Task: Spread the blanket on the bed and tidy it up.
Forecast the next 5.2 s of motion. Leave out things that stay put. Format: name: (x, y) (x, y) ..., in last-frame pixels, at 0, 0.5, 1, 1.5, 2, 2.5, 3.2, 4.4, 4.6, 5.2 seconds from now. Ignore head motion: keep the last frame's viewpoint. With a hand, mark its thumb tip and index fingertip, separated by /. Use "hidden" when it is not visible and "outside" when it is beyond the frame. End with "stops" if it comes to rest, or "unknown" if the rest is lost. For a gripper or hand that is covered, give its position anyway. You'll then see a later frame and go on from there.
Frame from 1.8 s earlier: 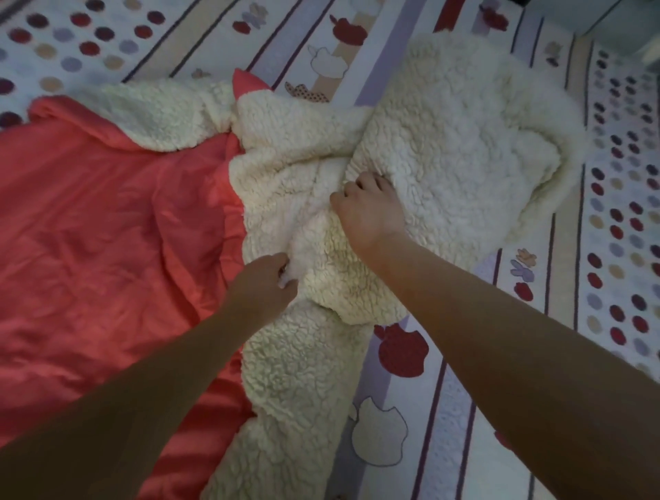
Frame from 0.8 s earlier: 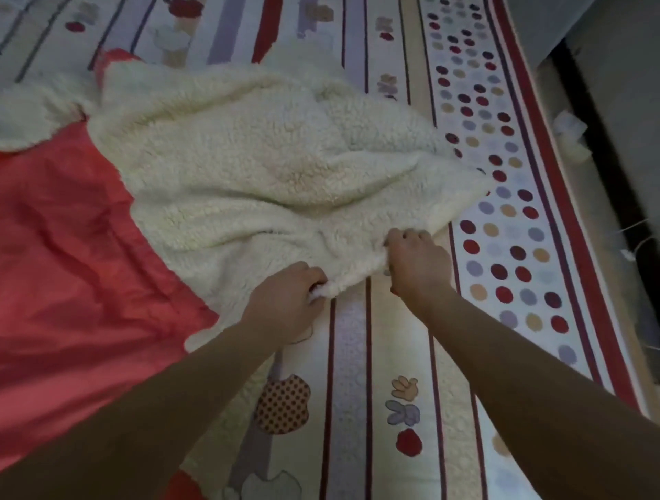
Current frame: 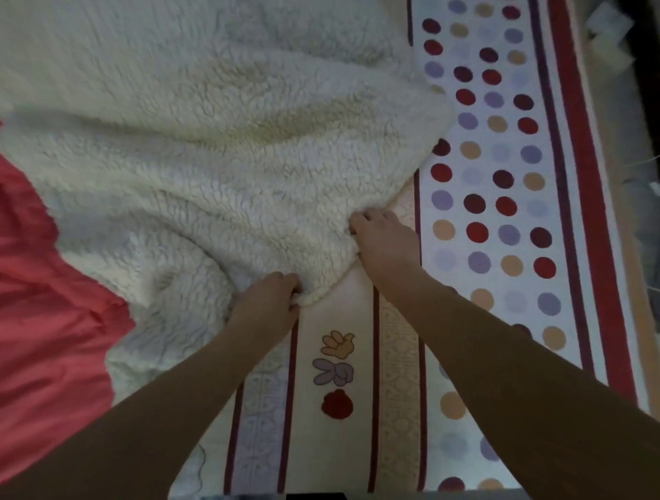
red and cream fleece blanket: (144, 186) (83, 193) (83, 193) (83, 193) (83, 193) (53, 178) outside (129, 264) (234, 310) outside
left hand: (297, 294)/(300, 282) (299, 255)/(298, 255) (23, 117)/(28, 108) outside outside outside outside (405, 306)/(401, 296) (455, 342)/(444, 333) (655, 417)/(653, 431)
right hand: (366, 238)/(359, 224) (378, 211)/(362, 197) (149, 63)/(132, 46) outside outside outside outside (463, 244)/(454, 231) (496, 283)/(492, 267) outside/(655, 331)

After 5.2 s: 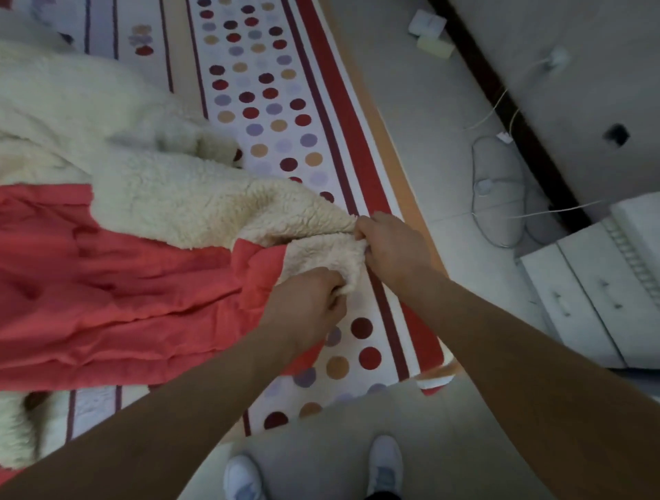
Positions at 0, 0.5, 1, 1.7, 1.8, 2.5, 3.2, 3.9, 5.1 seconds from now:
red and cream fleece blanket: (113, 258) (265, 276) outside stops
left hand: (344, 293)/(333, 302) (476, 308)/(475, 314) (460, 287)/(451, 293) (281, 218)/(284, 225) (247, 180)/(250, 193) unknown
right hand: (370, 244)/(360, 235) (491, 267)/(480, 260) (474, 258)/(457, 247) (352, 180)/(337, 172) (333, 144)/(318, 137) unknown

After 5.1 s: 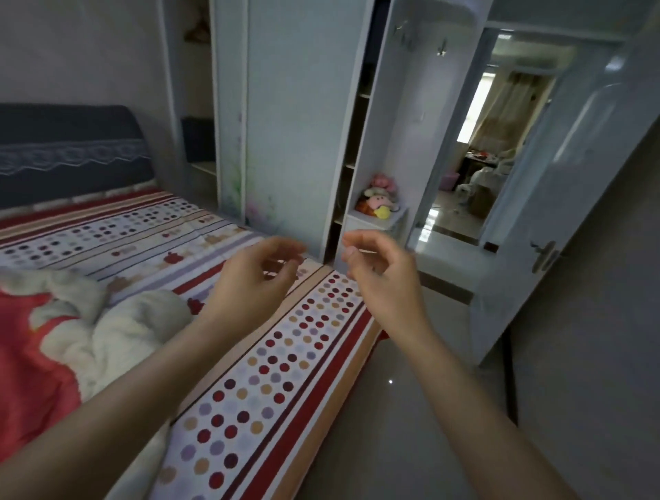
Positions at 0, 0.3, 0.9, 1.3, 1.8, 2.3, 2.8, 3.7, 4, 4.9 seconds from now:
red and cream fleece blanket: (52, 361) (52, 361) (52, 361) (52, 361) (52, 361) (52, 361) (52, 361) (52, 361) (86, 370) (74, 400)
left hand: (297, 260)/(306, 243) (315, 236)/(321, 225) (254, 208)/(255, 199) (187, 212)/(191, 201) (164, 217)/(163, 208) (125, 268)/(122, 260) (102, 334)/(99, 329) (107, 408)/(84, 411) (110, 409)/(102, 411) (152, 393)/(150, 392)
right hand: (347, 249)/(344, 236) (350, 226)/(346, 217) (274, 200)/(268, 194) (213, 194)/(208, 189) (182, 203)/(176, 201) (139, 251)/(132, 251) (104, 317)/(99, 318) (114, 370)/(89, 367) (117, 364)/(110, 368) (160, 348)/(148, 352)

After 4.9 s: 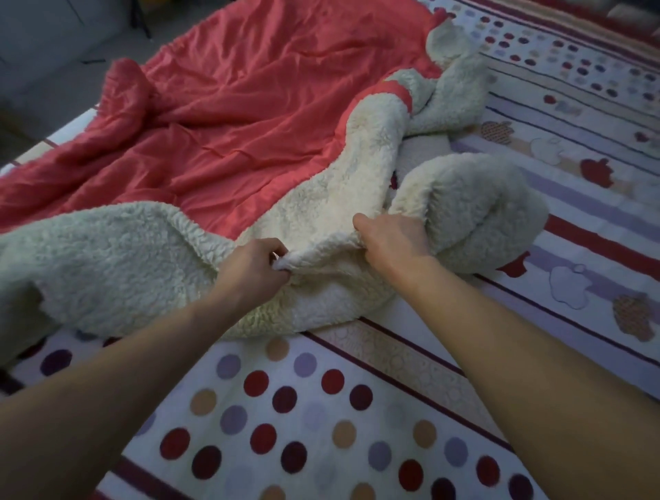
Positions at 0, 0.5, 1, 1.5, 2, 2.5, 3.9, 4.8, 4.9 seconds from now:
red and cream fleece blanket: (247, 160) (252, 199) (224, 228) (217, 203) (217, 203) (217, 203) (229, 198) (228, 214) (229, 222)
left hand: (287, 268)/(288, 262) (302, 390)/(310, 383) (316, 467)/(316, 455) (292, 420)/(296, 411) (197, 378)/(202, 364) (230, 293)/(235, 277) (260, 214)/(258, 210) (306, 261)/(304, 256) (315, 279)/(314, 271)
right hand: (378, 237)/(364, 221) (405, 351)/(392, 330) (403, 414)/(389, 386) (358, 394)/(355, 381) (272, 356)/(266, 341) (310, 277)/(302, 263) (291, 189)/(283, 182) (352, 206)/(341, 200) (365, 220)/(352, 214)

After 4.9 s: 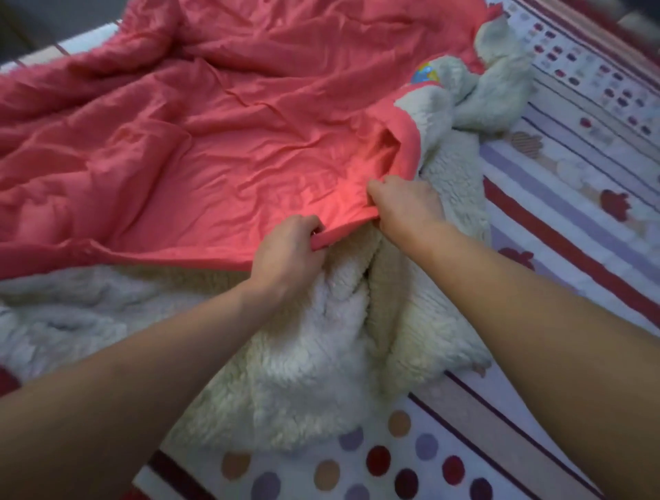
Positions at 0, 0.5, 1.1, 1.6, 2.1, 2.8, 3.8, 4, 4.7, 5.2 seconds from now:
red and cream fleece blanket: (242, 170) (268, 183) (284, 258) (293, 346) (303, 402) (291, 430) (268, 262) (268, 262) (268, 262) (298, 264)
left hand: (322, 245)/(323, 237) (365, 350)/(371, 344) (401, 499)/(416, 497) outside outside outside outside outside (451, 411)/(467, 394) (465, 362)/(476, 351)
right hand: (387, 194)/(373, 186) (454, 301)/(438, 289) (516, 453)/(500, 435) outside outside outside outside outside (535, 487)/(560, 455) (515, 417)/(527, 399)

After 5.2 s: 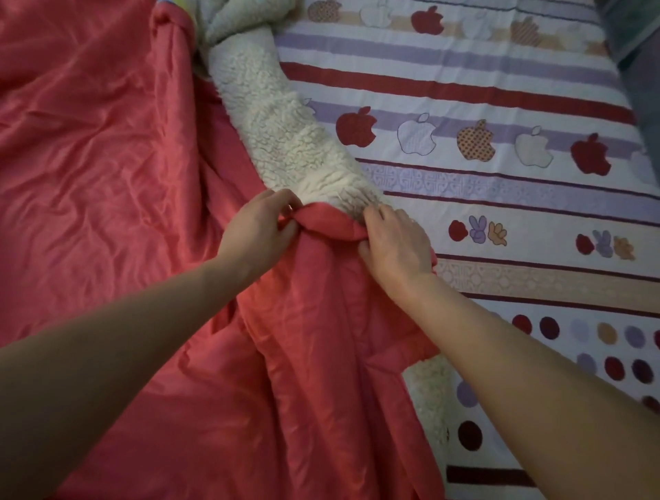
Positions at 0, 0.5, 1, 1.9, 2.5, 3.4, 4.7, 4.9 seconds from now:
red and cream fleece blanket: (191, 242) (214, 232) (257, 246) (416, 300) (355, 314) (355, 314) (343, 361) (347, 368)
left hand: (296, 222)/(301, 209) (362, 221)/(371, 213) (483, 224)/(487, 217) (658, 222)/outside (567, 257)/(568, 242) (533, 406)/(536, 396) (554, 443)/(535, 434) (588, 471)/(552, 453)
right hand: (368, 241)/(371, 222) (424, 250)/(435, 237) (555, 256)/(557, 247) outside (628, 288)/(627, 279) (602, 405)/(599, 396) (541, 415)/(528, 402) (545, 428)/(545, 420)

